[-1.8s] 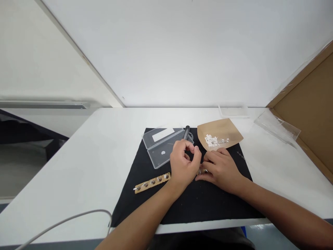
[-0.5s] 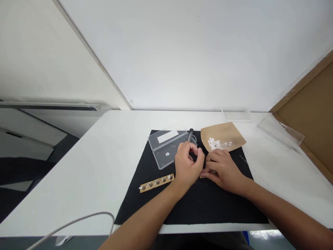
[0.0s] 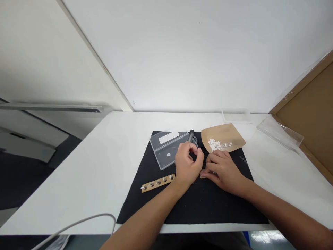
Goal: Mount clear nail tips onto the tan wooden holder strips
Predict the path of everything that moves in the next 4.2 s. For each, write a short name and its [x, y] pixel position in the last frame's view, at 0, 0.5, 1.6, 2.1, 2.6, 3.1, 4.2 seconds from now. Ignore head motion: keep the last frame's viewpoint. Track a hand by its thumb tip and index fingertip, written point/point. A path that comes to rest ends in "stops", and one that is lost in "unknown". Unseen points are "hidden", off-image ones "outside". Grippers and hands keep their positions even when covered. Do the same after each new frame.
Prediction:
left hand: [198, 149]/[197, 154] [197, 147]/[194, 153] [197, 153]/[195, 151] [196, 153]/[200, 157] [194, 156]/[195, 164] stops
right hand: [201, 175]/[206, 173] [229, 148]/[223, 151] [259, 132]/[261, 126] [260, 138]/[263, 134] [270, 133]/[272, 133] [284, 161]/[289, 165] [261, 172]/[260, 170]

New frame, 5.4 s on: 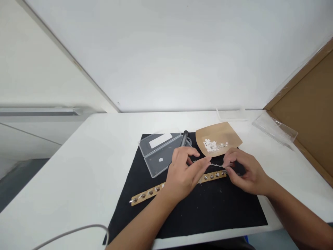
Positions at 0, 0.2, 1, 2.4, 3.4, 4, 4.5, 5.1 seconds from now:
clear plastic sprue of nail tips: [220, 166] [230, 174] [222, 166] [223, 168] [226, 165] [223, 164] stops
left hand: [204, 161]/[209, 157] [214, 175]/[216, 167] [211, 168]/[215, 168] [210, 169]/[215, 169] [207, 168]/[212, 167] [210, 168]/[214, 168] stops
right hand: [227, 169]/[225, 169] [231, 173]/[231, 175] [226, 167]/[224, 161] [230, 167]/[222, 167] [223, 173]/[221, 165] [226, 163]/[224, 156] [228, 162]/[231, 158] [227, 162]/[228, 162]

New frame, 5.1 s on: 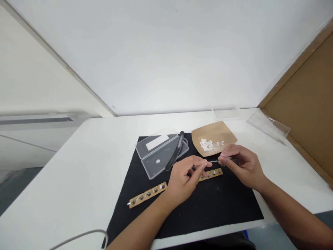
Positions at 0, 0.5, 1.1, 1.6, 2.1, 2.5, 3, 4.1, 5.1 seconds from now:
black curved nail file: [177, 151] [180, 143] [183, 147] [183, 144] [190, 143] [198, 147] [205, 149] [211, 156] [209, 153]
clear nail tip: hidden hidden hidden [226, 147] [221, 150] [220, 150] [219, 149] [222, 147] [217, 147]
left hand: [205, 164]/[209, 165] [184, 151]/[177, 144] [180, 155]/[178, 155] [181, 148]/[181, 146] [187, 150]/[187, 149] [194, 153]/[196, 151] [200, 157]/[203, 156] [207, 162]/[211, 165] [206, 160]/[211, 157]
right hand: [222, 160]/[223, 160] [252, 132]/[252, 132] [254, 132]/[255, 133] [229, 148]/[230, 149] [222, 150]/[223, 152] [223, 149]/[224, 154] [220, 150]/[219, 152] [221, 145]/[223, 151] [219, 147]/[220, 152]

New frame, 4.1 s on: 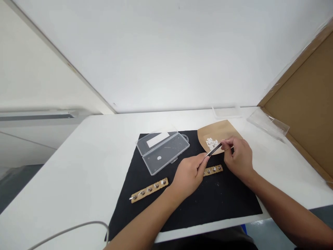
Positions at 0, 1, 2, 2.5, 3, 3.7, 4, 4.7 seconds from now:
black curved nail file: [211, 153] [208, 150] [207, 150] [207, 150] [208, 148] [171, 142] stops
clear nail tip: [222, 144] [217, 144] [212, 149] [209, 149] [211, 147] [205, 161] [210, 159] [208, 160]
left hand: [208, 158]/[211, 161] [206, 157]/[211, 154] [206, 157]/[211, 156] [205, 156]/[210, 155] [205, 156]/[208, 153] [191, 148]/[191, 143] [211, 162]/[213, 160] [211, 163]/[203, 151]
right hand: [221, 142]/[223, 148] [219, 144]/[220, 148] [215, 145]/[217, 150] [213, 145]/[216, 152] [213, 146]/[216, 152] [206, 160]/[214, 163] [210, 160]/[219, 168] [206, 164]/[213, 163]

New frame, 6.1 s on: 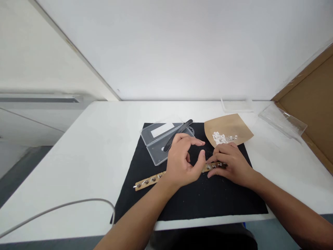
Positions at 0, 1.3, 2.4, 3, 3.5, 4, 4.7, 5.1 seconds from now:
black curved nail file: [178, 131] [178, 131] [182, 128] [181, 129] [185, 126] [192, 126] [194, 130] [195, 131]
left hand: [203, 152]/[203, 146] [199, 148]/[200, 146] [183, 137]/[178, 134] [177, 137]/[175, 135] [181, 134]/[181, 130] [186, 135]/[187, 132] [189, 138]/[190, 134] [189, 138]/[191, 135]
right hand: [206, 175]/[208, 163] [207, 169]/[214, 169] [215, 157]/[218, 160] [270, 123]/[270, 125] [282, 129]/[282, 129] unknown

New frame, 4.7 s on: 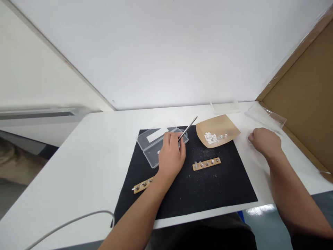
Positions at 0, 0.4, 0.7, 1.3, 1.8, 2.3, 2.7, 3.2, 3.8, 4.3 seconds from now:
black curved nail file: [185, 132] [186, 132] [186, 131] [208, 144] [207, 146] [204, 143] [203, 140] [208, 146] [201, 138] [198, 135]
clear plastic sprue of nail tips: hidden hidden [258, 132] [216, 155] [212, 160] [206, 157] [204, 154] [210, 161] [233, 144] hidden
left hand: [181, 140]/[182, 136] [182, 140]/[183, 137] [182, 140]/[183, 132] [206, 156]/[210, 150] [205, 158]/[207, 154] [199, 153]/[205, 151] [200, 151]/[204, 148] [204, 156]/[208, 153] [194, 146]/[198, 137] [192, 143]/[195, 139]
right hand: [251, 136]/[253, 141] [251, 136]/[253, 140] [257, 126]/[258, 131] [217, 148]/[221, 155] [212, 153]/[216, 159] [217, 155]/[214, 157] [228, 142]/[229, 140] [214, 148]/[215, 160] [234, 132]/[240, 142] [259, 126]/[256, 130]

